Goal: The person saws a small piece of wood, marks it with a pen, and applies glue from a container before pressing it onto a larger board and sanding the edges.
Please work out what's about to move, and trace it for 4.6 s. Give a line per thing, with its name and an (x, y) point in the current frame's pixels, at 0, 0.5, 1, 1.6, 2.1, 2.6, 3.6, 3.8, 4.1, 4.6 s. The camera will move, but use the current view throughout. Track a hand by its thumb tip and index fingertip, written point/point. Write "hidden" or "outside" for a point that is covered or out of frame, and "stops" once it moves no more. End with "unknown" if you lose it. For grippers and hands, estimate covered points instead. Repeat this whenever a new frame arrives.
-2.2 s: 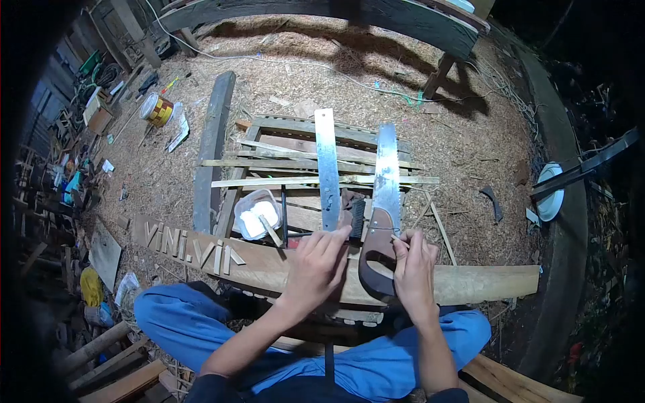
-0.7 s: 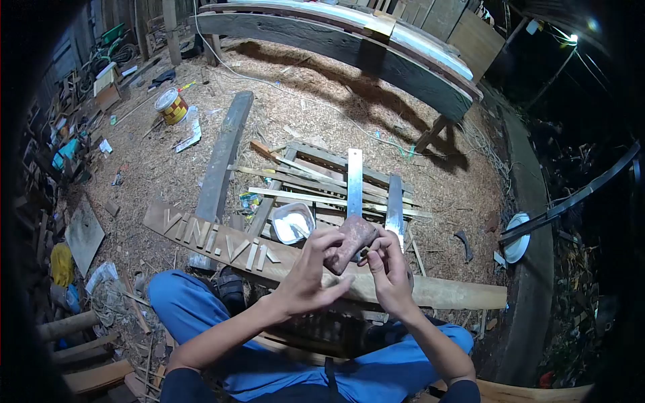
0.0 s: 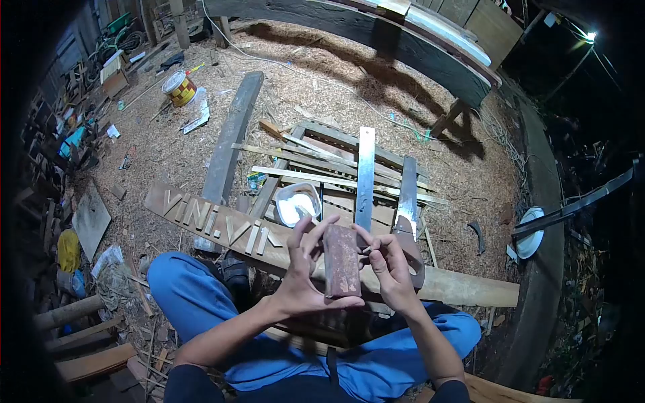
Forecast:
sandpaper-covered sanding block: (342, 262) (333, 262) (332, 258) (329, 263) (333, 271) stops
small thin wood piece: (365, 253) (365, 258) (352, 264) (344, 275) (348, 270) (353, 266) stops
left hand: (358, 303)/(312, 211) (356, 301)/(327, 210) (341, 287)/(333, 219) (335, 291)/(341, 225) (337, 301)/(347, 235) (339, 300)/(348, 236) (335, 304)/(338, 245) stops
right hand: (372, 250)/(368, 246) (359, 263)/(359, 250) (355, 268)/(356, 259) (349, 274)/(347, 269) (353, 268)/(353, 262) (356, 264)/(357, 260) (350, 273)/(347, 271) (347, 271)/(346, 265) (351, 270)/(346, 266) (353, 274)/(351, 268)

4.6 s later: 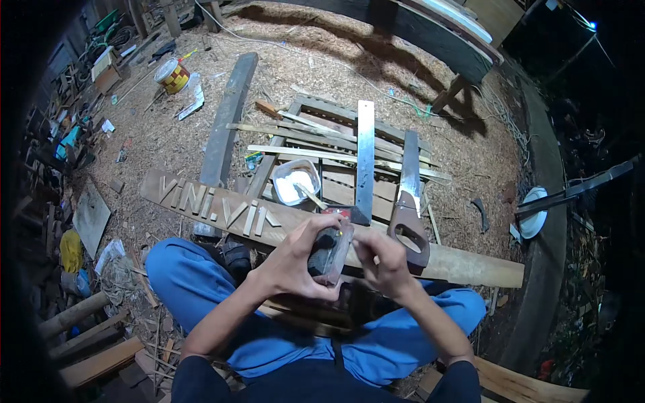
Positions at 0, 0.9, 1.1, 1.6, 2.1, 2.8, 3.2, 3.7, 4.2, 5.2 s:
left hand: (335, 285)/(338, 221) (333, 285)/(339, 223) (335, 283)/(340, 222) (336, 280)/(336, 215) (336, 291)/(339, 227) (335, 287)/(334, 222) (334, 288)/(336, 224) (333, 287)/(333, 229) (332, 288)/(334, 236) (331, 293)/(331, 238)
right hand: (355, 253)/(353, 247) (349, 259)/(347, 252) (347, 261)/(348, 256) (352, 237)/(351, 236) (352, 245)/(352, 241) (347, 252)/(346, 249) (349, 247)/(350, 240) (348, 247)/(351, 237) (349, 261)/(349, 258) (347, 260)/(351, 257)

